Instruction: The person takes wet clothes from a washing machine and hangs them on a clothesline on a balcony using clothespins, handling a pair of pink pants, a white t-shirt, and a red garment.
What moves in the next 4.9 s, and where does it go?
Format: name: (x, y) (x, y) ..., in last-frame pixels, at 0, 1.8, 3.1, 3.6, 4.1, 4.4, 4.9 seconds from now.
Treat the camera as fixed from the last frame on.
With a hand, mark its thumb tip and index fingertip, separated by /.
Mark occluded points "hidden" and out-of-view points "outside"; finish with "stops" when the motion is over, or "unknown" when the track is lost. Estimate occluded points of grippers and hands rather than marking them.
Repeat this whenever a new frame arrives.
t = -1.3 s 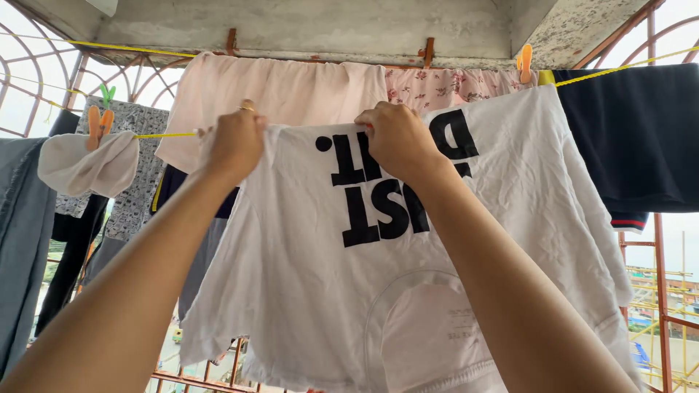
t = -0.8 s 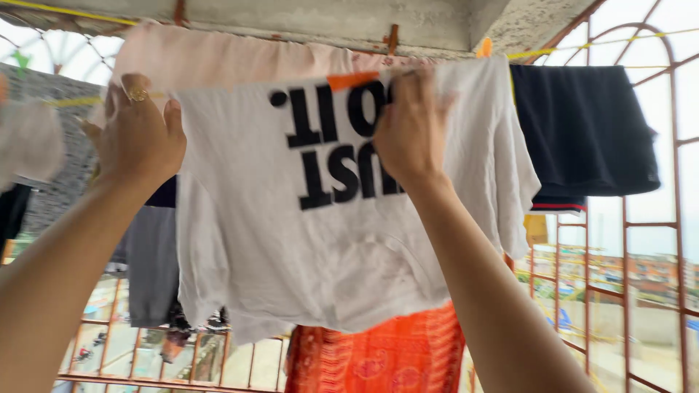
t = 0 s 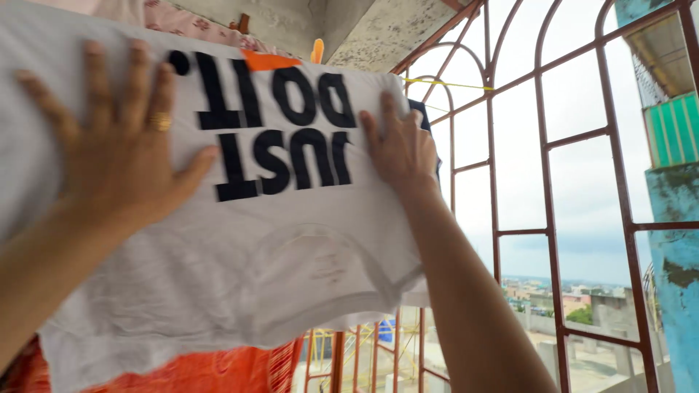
left hand: (209, 153)/(161, 65) outside unknown
right hand: (362, 111)/(388, 91) outside unknown

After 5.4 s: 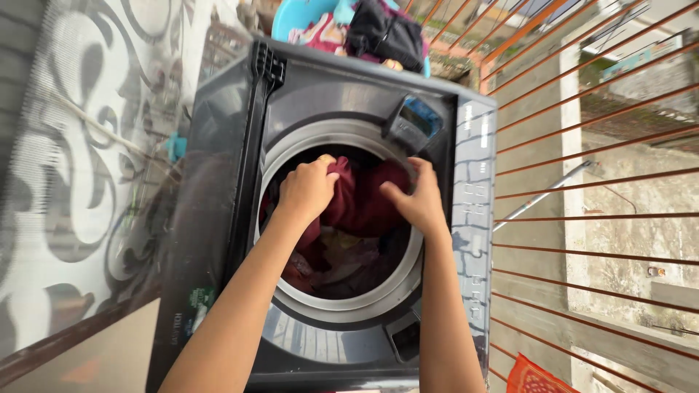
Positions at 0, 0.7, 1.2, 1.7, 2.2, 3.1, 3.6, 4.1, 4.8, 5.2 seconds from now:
long dark red garment: (352, 202) (398, 177) hidden hidden hidden hidden hidden hidden hidden hidden
right hand: (384, 183)/(409, 156) (449, 303)/(446, 256) outside unknown

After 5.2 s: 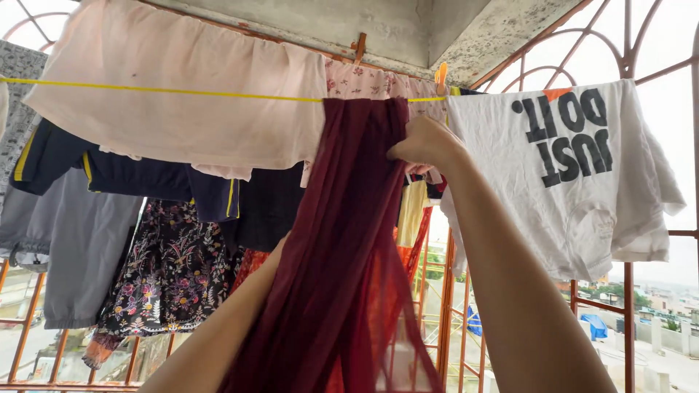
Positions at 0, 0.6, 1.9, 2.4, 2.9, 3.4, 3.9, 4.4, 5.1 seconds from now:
long dark red garment: (339, 246) (294, 219) (410, 324) (410, 324) (410, 324) hidden hidden hidden hidden
left hand: (345, 228)/(370, 250) (223, 165)/(245, 160) (350, 312)/(350, 305) outside outside outside unknown
right hand: (392, 155)/(408, 158) (399, 84)/(387, 77) (282, 237)/(278, 216) outside/(205, 375) outside outside unknown

